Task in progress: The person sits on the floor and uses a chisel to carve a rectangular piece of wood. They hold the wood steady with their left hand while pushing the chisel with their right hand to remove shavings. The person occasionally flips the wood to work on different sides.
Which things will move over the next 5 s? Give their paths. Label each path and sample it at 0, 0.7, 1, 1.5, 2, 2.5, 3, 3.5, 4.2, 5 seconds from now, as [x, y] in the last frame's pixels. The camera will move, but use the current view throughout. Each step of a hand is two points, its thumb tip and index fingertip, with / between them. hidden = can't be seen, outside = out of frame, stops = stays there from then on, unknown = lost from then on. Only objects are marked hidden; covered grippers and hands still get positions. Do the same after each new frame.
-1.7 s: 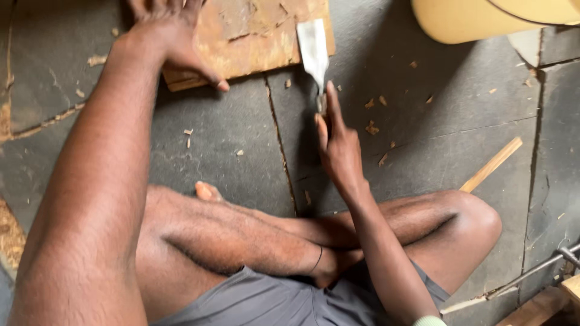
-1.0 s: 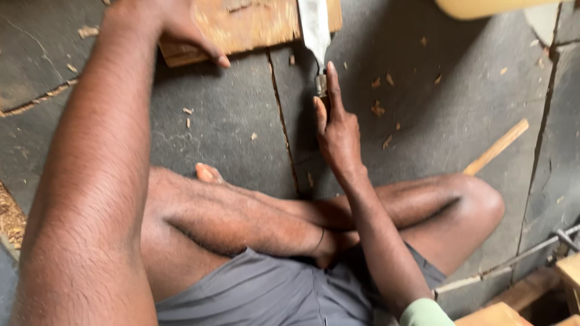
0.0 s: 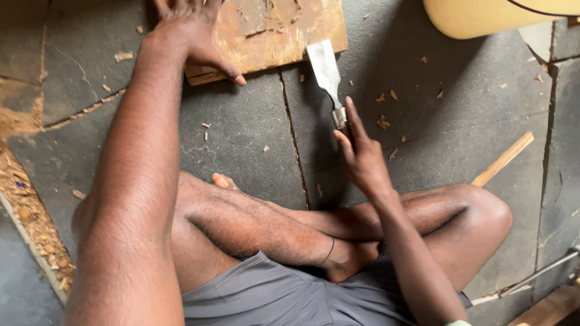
wide wood chisel: [336, 104] [410, 117] [423, 111] [422, 112] [424, 120] [363, 133] [342, 129] [342, 126] [338, 113] [322, 114]
rectangular wooden board: [265, 27] [249, 12] [256, 15] [259, 11] [279, 54] [291, 39] [284, 49] [293, 52] [276, 45] [279, 49]
left hand: [238, 85]/outside [319, 12]/outside [347, 75]/[341, 16] [351, 55]/outside [266, 151]/[306, 116] [283, 125]/[282, 44] [281, 117]/[285, 27] [280, 105]/[272, 18] [264, 99]/[248, 8] [266, 99]/[243, 22]
right hand: [338, 135]/[354, 98] [403, 141]/[412, 117] [418, 133]/[424, 111] [417, 133]/[425, 110] [418, 142]/[427, 115] [359, 172]/[382, 130] [345, 158]/[351, 124] [343, 153]/[352, 122] [338, 143]/[350, 111] [322, 142]/[331, 111]

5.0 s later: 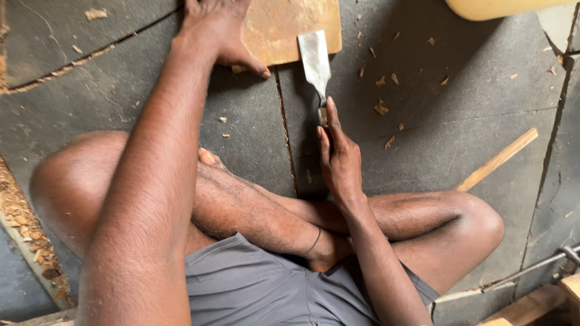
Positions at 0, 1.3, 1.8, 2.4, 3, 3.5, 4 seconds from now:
rectangular wooden board: [283, 24] hidden hidden [288, 21] [281, 8] [282, 11] [281, 6]

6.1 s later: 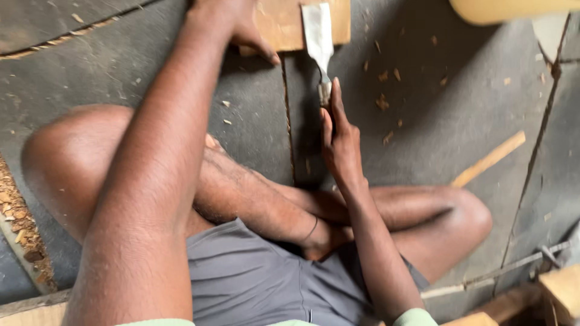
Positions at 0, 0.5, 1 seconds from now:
wide wood chisel: [324, 76] [324, 84] [302, 81]
right hand: [325, 120]/[339, 88] [324, 115]/[338, 81] [318, 125]/[323, 98]

